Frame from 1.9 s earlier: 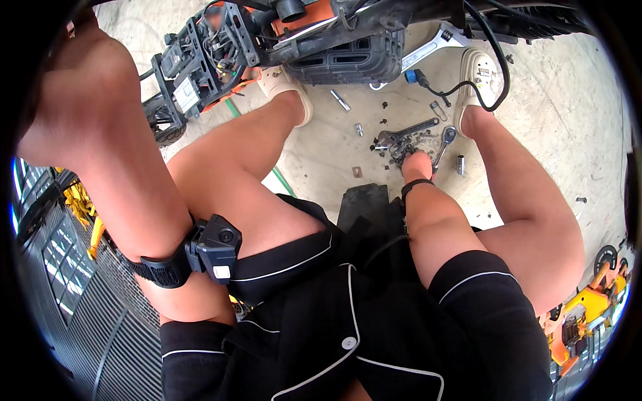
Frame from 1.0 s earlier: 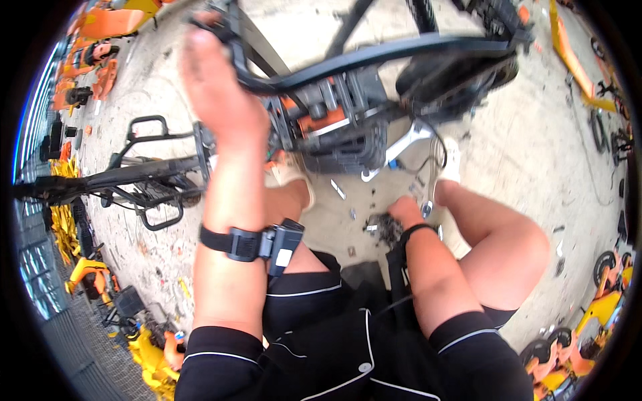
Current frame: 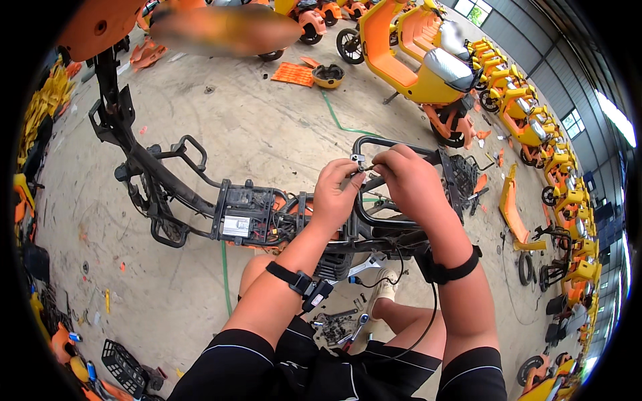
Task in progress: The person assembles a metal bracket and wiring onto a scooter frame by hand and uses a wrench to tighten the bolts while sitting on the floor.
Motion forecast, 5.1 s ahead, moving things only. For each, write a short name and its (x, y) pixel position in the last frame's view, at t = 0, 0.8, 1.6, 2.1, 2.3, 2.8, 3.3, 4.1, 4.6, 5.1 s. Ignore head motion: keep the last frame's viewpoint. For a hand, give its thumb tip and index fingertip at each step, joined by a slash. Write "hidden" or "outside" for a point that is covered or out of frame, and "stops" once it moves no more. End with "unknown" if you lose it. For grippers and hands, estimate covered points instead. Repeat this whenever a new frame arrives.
dark offset ring wrench: (381, 169) hidden hidden hidden hidden hidden (412, 185) (392, 165) (386, 165) (385, 173)
small dark bolt: (359, 170) hidden hidden hidden hidden (356, 160) (355, 162) (358, 164) (363, 159) (366, 158)
right hand: (380, 168)/(380, 165) (376, 166)/(378, 160) (373, 168)/(375, 164) (371, 166)/(371, 158) (372, 168)/(372, 162) (385, 171)/(384, 152) (421, 184)/(402, 167) (388, 167)/(387, 155) (384, 168)/(380, 153) (397, 198)/(390, 170)

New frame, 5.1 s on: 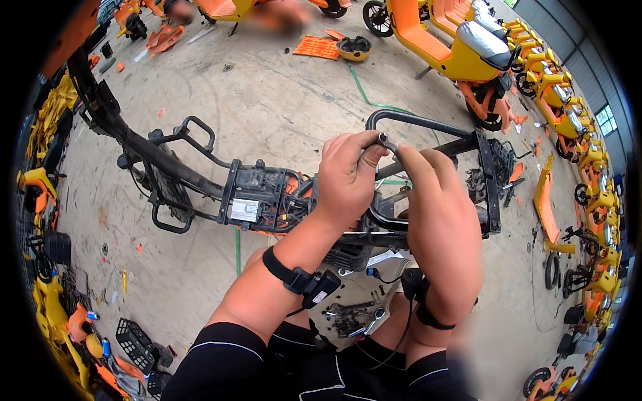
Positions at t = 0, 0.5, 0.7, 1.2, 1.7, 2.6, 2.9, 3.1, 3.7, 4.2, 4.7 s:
dark offset ring wrench: (403, 160) (374, 165) (396, 151) (429, 130) (396, 166) (442, 155) (401, 182) (401, 177) (477, 182) (462, 168) (478, 161)
small dark bolt: (382, 138) (386, 137) (387, 136) (391, 135) (392, 136) (400, 139) (389, 135) (391, 133) (364, 130) (354, 123) (359, 123)
left hand: (384, 149)/(379, 138) (389, 150)/(385, 137) (388, 160)/(388, 148) (390, 146)/(386, 136) (392, 146)/(388, 139) (400, 149)/(395, 139) (390, 148)/(386, 141) (388, 147)/(385, 137) (363, 140)/(371, 138) (365, 135)/(363, 125) (363, 134)/(367, 127)
right hand: (419, 196)/(410, 156) (347, 240)/(336, 225) (292, 134)/(306, 107) (453, 106)/(462, 113) (437, 227)/(417, 204) (461, 158)/(465, 173) (405, 210)/(393, 217) (416, 201)/(397, 209) (454, 193)/(443, 179) (454, 169)/(441, 159) (474, 166)/(455, 157)

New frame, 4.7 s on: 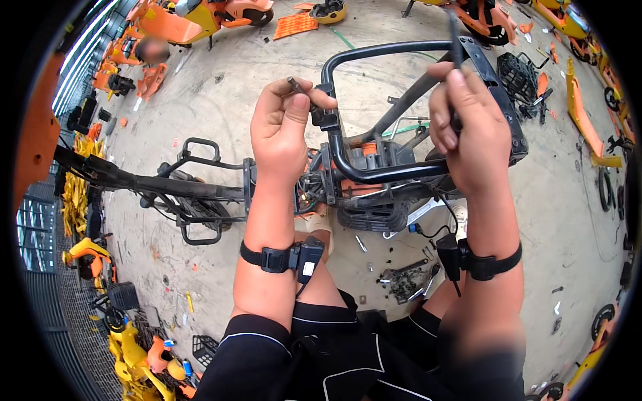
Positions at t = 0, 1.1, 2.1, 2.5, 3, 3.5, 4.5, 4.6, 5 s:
dark offset ring wrench: (457, 68) (380, 100) (386, 99) (380, 108) (382, 106) (411, 98) (484, 126) (479, 124) (460, 104)
small dark bolt: (295, 85) (267, 88) (291, 88) (295, 89) (294, 87) (306, 86) stops
left hand: (304, 95)/(308, 85) (271, 95)/(278, 85) (297, 98)/(301, 88) (300, 98)/(304, 88) (299, 98)/(300, 86) (309, 95)/(321, 79) (313, 97)/(314, 71) (312, 93)/(310, 71) (312, 90)/(316, 72)
right hand: (455, 76)/(427, 75) (363, 98)/(357, 97) (385, 92)/(364, 86) (361, 102)/(356, 97) (368, 98)/(359, 99) (434, 94)/(408, 89) (491, 118)/(474, 104) (480, 110)/(461, 99) (441, 84)/(431, 85)

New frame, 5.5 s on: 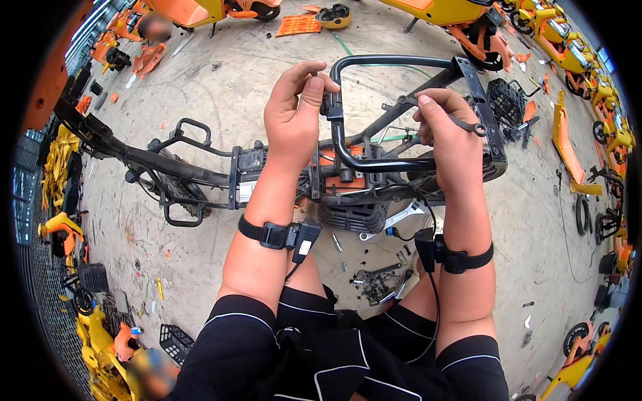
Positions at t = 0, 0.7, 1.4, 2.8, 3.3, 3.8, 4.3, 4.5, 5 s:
dark offset ring wrench: (442, 113) (440, 116) (438, 116) (432, 113) stops
small dark bolt: (315, 74) (327, 73) (334, 76) (329, 76) (324, 76) (332, 82) stops
left hand: (325, 81)/(325, 67) (331, 81)/(337, 64) (337, 84)/(335, 64) (335, 86)/(330, 65) (328, 83)/(335, 68) (334, 90)/(330, 69) stops

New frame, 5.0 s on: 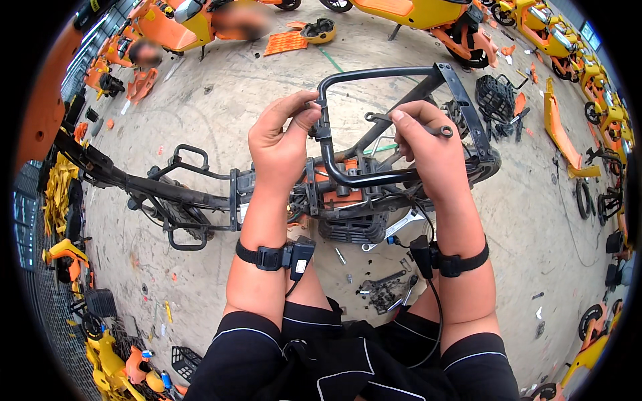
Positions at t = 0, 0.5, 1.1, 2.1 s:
dark offset ring wrench: (409, 124) (409, 125) (418, 115) (416, 117)
right hand: (397, 114)/(391, 120) (398, 115)/(392, 120) (430, 109)/(407, 106) (425, 107)/(406, 107)

